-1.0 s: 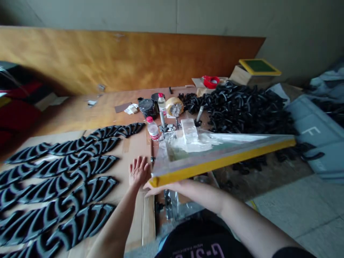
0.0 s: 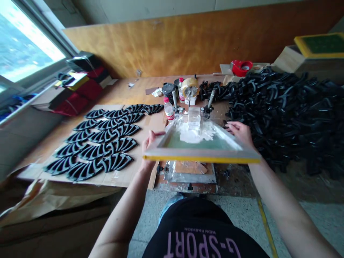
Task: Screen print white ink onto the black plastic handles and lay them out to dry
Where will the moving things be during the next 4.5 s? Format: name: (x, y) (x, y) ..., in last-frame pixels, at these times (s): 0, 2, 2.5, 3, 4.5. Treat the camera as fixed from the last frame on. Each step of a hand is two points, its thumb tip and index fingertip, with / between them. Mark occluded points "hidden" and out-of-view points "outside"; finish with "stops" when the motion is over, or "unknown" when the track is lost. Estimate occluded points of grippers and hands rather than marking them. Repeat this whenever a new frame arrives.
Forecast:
yellow-edged screen printing frame: (198, 140) (197, 115) (197, 115) (193, 151) (202, 113)
black plastic handle: hidden (165, 153) (151, 161) stops
black plastic handle: hidden hidden (218, 141) hidden (195, 154)
left hand: (154, 132)/(164, 136) (175, 156)/(178, 162) (156, 145)/(157, 149) (160, 144)/(168, 145) (149, 120)/(161, 121)
right hand: (228, 125)/(226, 123) (205, 150)/(206, 152) (220, 147)/(217, 140) unknown

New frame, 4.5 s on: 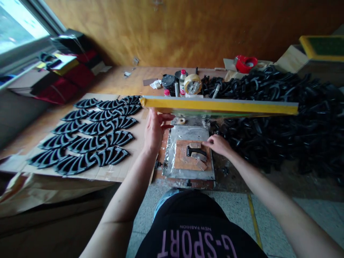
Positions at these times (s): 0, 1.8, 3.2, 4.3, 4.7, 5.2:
yellow-edged screen printing frame: (212, 108) (195, 151) (205, 126) (195, 113) stops
black plastic handle: hidden hidden (195, 153) (146, 162) (138, 164) (138, 164)
left hand: (152, 113)/(164, 115) (168, 152)/(169, 146) (153, 120)/(163, 119) unknown
right hand: (207, 140)/(211, 142) (222, 141)/(218, 139) (221, 123)/(222, 124) (234, 138)/(234, 138) (241, 138)/(245, 132) (255, 144)/(247, 135)

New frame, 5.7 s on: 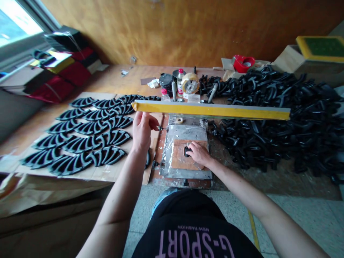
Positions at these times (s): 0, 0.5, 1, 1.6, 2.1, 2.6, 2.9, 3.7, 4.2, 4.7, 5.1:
yellow-edged screen printing frame: (204, 110) (194, 149) (191, 150) (190, 150) (206, 119) (183, 113) (183, 113) (202, 131) (191, 150) stops
ink-covered squeegee: (194, 99) (194, 99) (188, 146) (188, 149) (193, 104) (193, 104) (193, 104) (193, 104) (188, 136) (189, 157) (191, 124)
black plastic handle: (188, 151) hidden hidden hidden (193, 151) (163, 164) (130, 170) stops
black plastic handle: hidden hidden hidden hidden hidden hidden (261, 138) (190, 150) hidden hidden hidden
left hand: (147, 111)/(154, 118) (160, 144)/(165, 145) (168, 155)/(165, 149) (168, 154)/(165, 149) (147, 111)/(159, 112) (164, 162)/(169, 164) (136, 167)/(137, 174) (150, 122)/(162, 123) (168, 155)/(165, 148) (167, 155)/(166, 150) (157, 145)/(163, 143)

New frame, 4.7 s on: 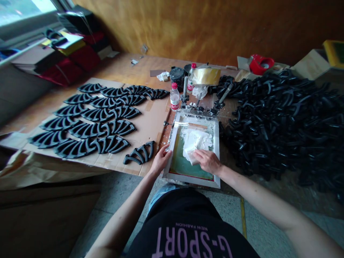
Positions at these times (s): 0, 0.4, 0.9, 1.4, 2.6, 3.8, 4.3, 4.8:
yellow-edged screen printing frame: (194, 150) (196, 150) (220, 105) stops
ink-covered squeegee: (195, 157) (201, 123) hidden hidden hidden (205, 100) stops
black plastic handle: (152, 148) (152, 148) (152, 148) (152, 148) (143, 142) (155, 99) (160, 104) (160, 104)
black plastic handle: (146, 151) (146, 151) (146, 151) (146, 151) (137, 145) (149, 98) (155, 103) (155, 103)
black plastic handle: (140, 155) (140, 155) (140, 155) (140, 155) (130, 149) (144, 97) (150, 103) (150, 103)
black plastic handle: (132, 159) (132, 159) (132, 159) (132, 159) (122, 153) (139, 96) (146, 103) (146, 103)
black plastic handle: hidden hidden (195, 149) (127, 171) (118, 160) (137, 99) (143, 102) hidden
left hand: (171, 151)/(170, 146) (164, 140)/(169, 139) (167, 124)/(175, 123) (134, 164)/(140, 168) (126, 159)/(133, 165) (149, 131)/(151, 129) (150, 135)/(151, 132) (152, 139)/(152, 139)
right hand: (200, 156)/(193, 155) (205, 124)/(206, 112) (201, 151)/(203, 152) (147, 165)/(148, 163) (131, 162)/(134, 156) (142, 117)/(144, 110) (247, 154)/(254, 152) (245, 157)/(249, 154)

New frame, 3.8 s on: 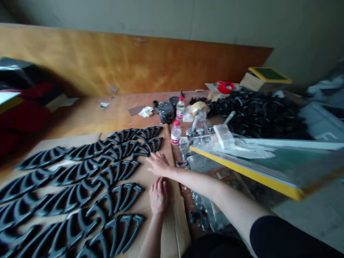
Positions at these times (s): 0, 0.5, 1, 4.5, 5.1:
yellow-edged screen printing frame: (263, 159) (263, 159) (263, 159) (263, 159) (237, 185)
black plastic handle: (159, 143) (178, 150) stops
black plastic handle: (153, 145) (171, 152) stops
black plastic handle: (147, 146) (166, 154) stops
black plastic handle: (142, 148) (160, 155) stops
black plastic handle: hidden (287, 166) (275, 165) (198, 226) (198, 226)
left hand: (164, 184)/(163, 179) (168, 189)/(165, 183) (177, 195)/(173, 194) (217, 173)/(211, 171) (219, 202)/(204, 190)
right hand: (149, 170)/(148, 160) (269, 164)/(272, 160) (267, 167)/(266, 162) (242, 182)/(234, 181) (244, 158)/(240, 149)

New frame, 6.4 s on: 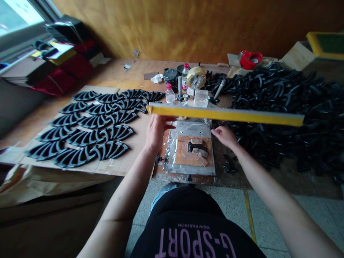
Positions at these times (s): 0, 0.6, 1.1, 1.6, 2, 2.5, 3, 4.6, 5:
yellow-edged screen printing frame: (212, 114) (217, 105) (217, 105) (200, 146) (195, 146) (194, 146) (214, 116) (198, 147) (194, 145)
ink-covered squeegee: (201, 99) (201, 99) (201, 99) (201, 99) (194, 141) (195, 150) (201, 101) (201, 101) (194, 143)
black plastic handle: (197, 148) (156, 153) (144, 160) (141, 157) stops
black plastic handle: hidden hidden (206, 145) hidden hidden hidden (136, 161) stops
left hand: (153, 106)/(169, 109) (159, 152)/(161, 157) (151, 144)/(149, 148) (163, 138)/(172, 138) (173, 153)/(170, 146) (172, 153)/(170, 146) (156, 110)/(167, 109) (164, 139)/(171, 138) (172, 151)/(171, 146)
right hand: (213, 130)/(215, 132) (216, 153)/(216, 150) (208, 145)/(205, 142) (219, 134)/(215, 131) (198, 142)/(195, 143) (196, 149)/(192, 149) (207, 138)/(212, 139) (219, 132)/(215, 128) (198, 146)/(195, 146)

